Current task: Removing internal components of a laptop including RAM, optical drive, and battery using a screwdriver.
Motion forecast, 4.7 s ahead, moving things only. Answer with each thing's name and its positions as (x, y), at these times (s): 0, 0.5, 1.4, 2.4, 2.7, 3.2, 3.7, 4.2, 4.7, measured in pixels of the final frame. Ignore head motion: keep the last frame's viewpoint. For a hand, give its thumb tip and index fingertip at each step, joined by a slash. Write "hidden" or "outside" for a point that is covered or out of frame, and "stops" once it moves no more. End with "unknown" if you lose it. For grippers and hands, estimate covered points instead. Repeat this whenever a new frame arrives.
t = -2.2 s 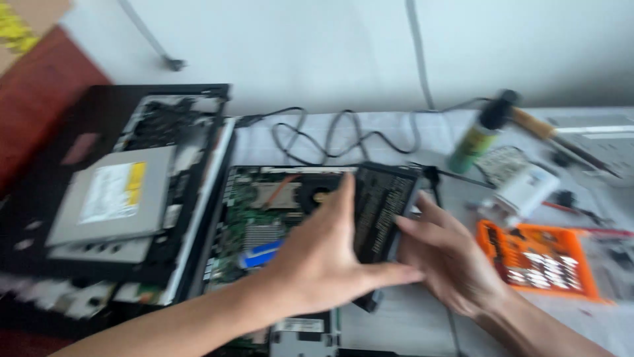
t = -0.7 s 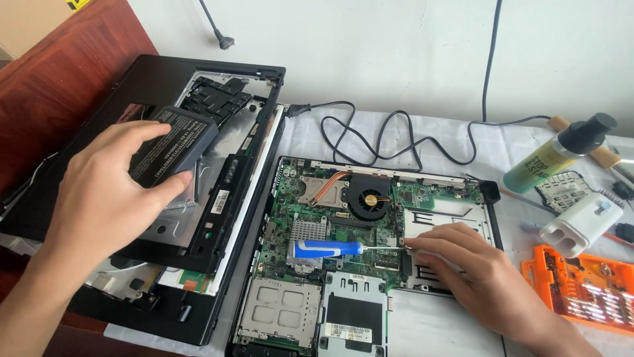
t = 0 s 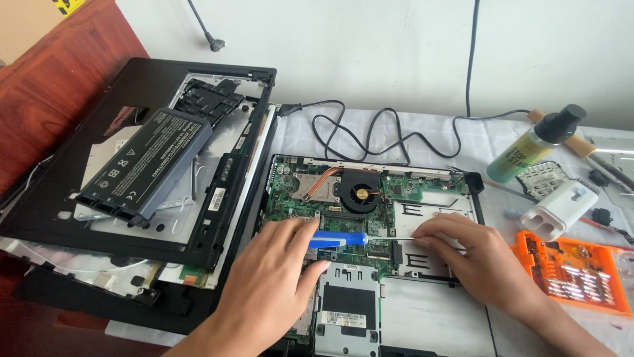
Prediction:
blue and grey screwdriver: (359, 239) (361, 247) (364, 246) (346, 133) (352, 137) (359, 149) (352, 151) (361, 135) (368, 145)
left hand: (325, 262)/(315, 218) (316, 258)/(313, 236) (321, 258)/(315, 240) (358, 138)/(346, 111) (361, 143)/(349, 117) (380, 161)/(360, 137) (369, 162)/(341, 166) (370, 170)/(356, 153) (369, 171)/(353, 164)
right hand: (423, 241)/(416, 241) (421, 249)/(412, 252) (415, 268)/(416, 247) (349, 190)/(337, 193) (349, 185)/(338, 189) (346, 185)/(346, 193) (346, 188)/(342, 191) (350, 159)/(347, 143) (352, 168)/(345, 134)

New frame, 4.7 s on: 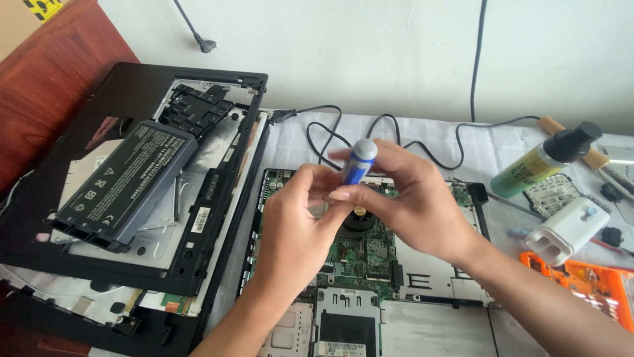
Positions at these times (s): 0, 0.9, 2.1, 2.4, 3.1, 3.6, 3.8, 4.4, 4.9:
blue and grey screwdriver: (354, 177) (348, 185) (336, 167) (337, 168) (337, 166) (340, 164) (333, 167) (340, 164) (335, 168)
left hand: (358, 196)/(342, 188) (342, 202)/(337, 205) (349, 201)/(330, 212) (346, 201)/(345, 194) (346, 203)/(335, 202) (347, 204)/(342, 185) (343, 201)/(339, 200) (344, 200)/(339, 196) (344, 201)/(340, 194)
right hand: (339, 195)/(332, 157) (325, 214)/(322, 176) (335, 191)/(333, 165) (339, 178)/(324, 147) (335, 181)/(328, 174) (334, 183)/(332, 176) (330, 187)/(330, 160) (328, 188)/(333, 179) (330, 190)/(321, 185)

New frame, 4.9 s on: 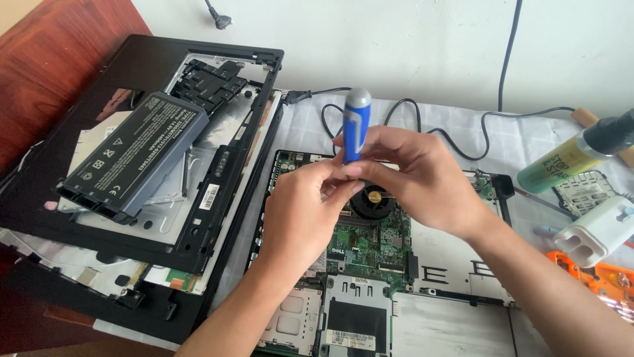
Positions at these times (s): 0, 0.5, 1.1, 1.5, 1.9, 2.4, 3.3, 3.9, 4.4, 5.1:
blue and grey screwdriver: (353, 148) (357, 121) (360, 120) (356, 124) (354, 129) (348, 126) (371, 113) (363, 119) (372, 126) (367, 119)
left hand: (360, 185)/(356, 177) (344, 163)/(351, 152) (347, 167)/(354, 158) (339, 161)/(342, 141) (356, 97)/(366, 47) (383, 98)/(377, 53) (395, 133)/(373, 82) (392, 140)/(366, 97) (378, 142)/(396, 88) (374, 132)/(397, 82)
right hand: (347, 169)/(338, 164) (341, 141)/(344, 125) (348, 137)/(347, 121) (343, 144)/(342, 124) (347, 146)/(334, 145) (345, 143)/(343, 142) (346, 149)/(345, 135) (350, 155)/(345, 137) (363, 153)/(341, 144) (360, 152)/(346, 156)

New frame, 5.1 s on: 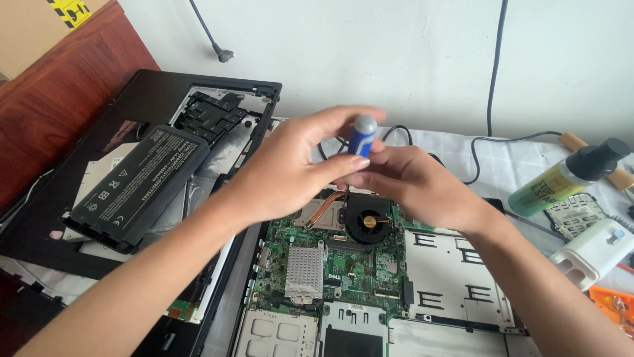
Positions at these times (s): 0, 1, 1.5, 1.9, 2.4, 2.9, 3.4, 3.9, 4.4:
blue and grey screwdriver: (359, 151) (308, 154) (273, 160) (276, 160) (277, 164) (277, 174) (288, 162) (290, 163) (278, 166)
left hand: (365, 164)/(385, 118) (318, 165)/(328, 131) (279, 169)/(288, 127) (285, 170)/(281, 152) (288, 174)/(282, 158) (291, 161)/(299, 134) (310, 176)/(279, 147) (284, 171)/(301, 123) (305, 179)/(274, 152)
right hand: (354, 181)/(341, 184) (310, 189)/(297, 173) (276, 195)/(266, 184) (281, 194)/(265, 185) (286, 194)/(282, 199) (281, 198)/(273, 204) (276, 201)/(270, 181) (285, 196)/(274, 199) (280, 197)/(281, 193)

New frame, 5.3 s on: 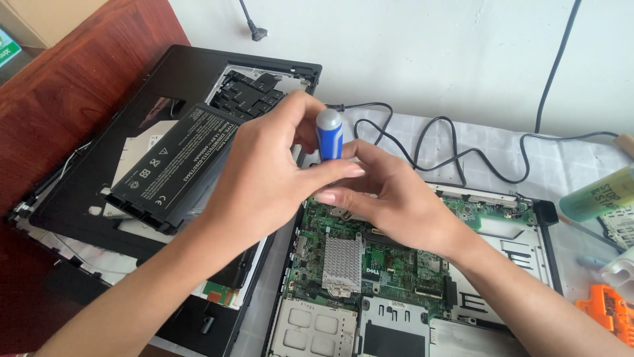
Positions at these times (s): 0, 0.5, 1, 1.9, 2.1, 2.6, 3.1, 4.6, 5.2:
blue and grey screwdriver: (330, 153) (330, 151) (335, 142) (344, 129) (346, 130) (345, 135) (348, 134) (344, 143) (343, 140)
left hand: (362, 174)/(328, 134) (352, 166)/(355, 127) (343, 156)/(349, 117) (349, 139)/(349, 103) (349, 138)/(350, 103) (343, 142)/(356, 104) (341, 139)/(360, 101) (370, 155)/(348, 123) (375, 155)/(349, 129)
right hand: (325, 198)/(329, 180) (334, 185)/(324, 192) (338, 177)/(316, 167) (344, 161)/(326, 151) (345, 160)/(328, 151) (341, 165)/(331, 157) (341, 166)/(335, 154) (340, 168)/(338, 166) (339, 169)/(334, 159)

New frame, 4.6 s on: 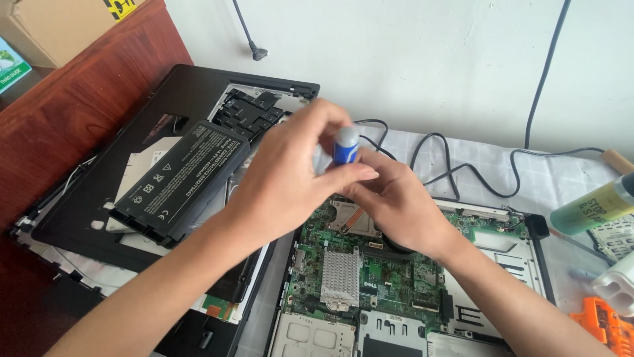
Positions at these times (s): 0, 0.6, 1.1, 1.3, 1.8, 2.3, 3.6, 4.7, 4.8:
blue and grey screwdriver: (344, 159) (343, 155) (338, 148) (343, 155) (348, 156) (346, 151) (339, 146) (344, 153) (340, 152)
left hand: (368, 170)/(347, 140) (374, 170)/(349, 146) (361, 161)/(350, 133) (350, 169)/(371, 128) (376, 175)/(350, 141) (371, 168)/(354, 141) (370, 154)/(340, 121) (371, 170)/(345, 127) (370, 167)/(355, 152)
right hand: (340, 182)/(338, 180) (339, 183)/(334, 173) (339, 177)/(321, 171) (339, 182)/(332, 178) (336, 182)/(325, 157) (341, 179)/(327, 171) (330, 185)/(321, 174) (334, 184)/(328, 188) (335, 186)/(322, 180)

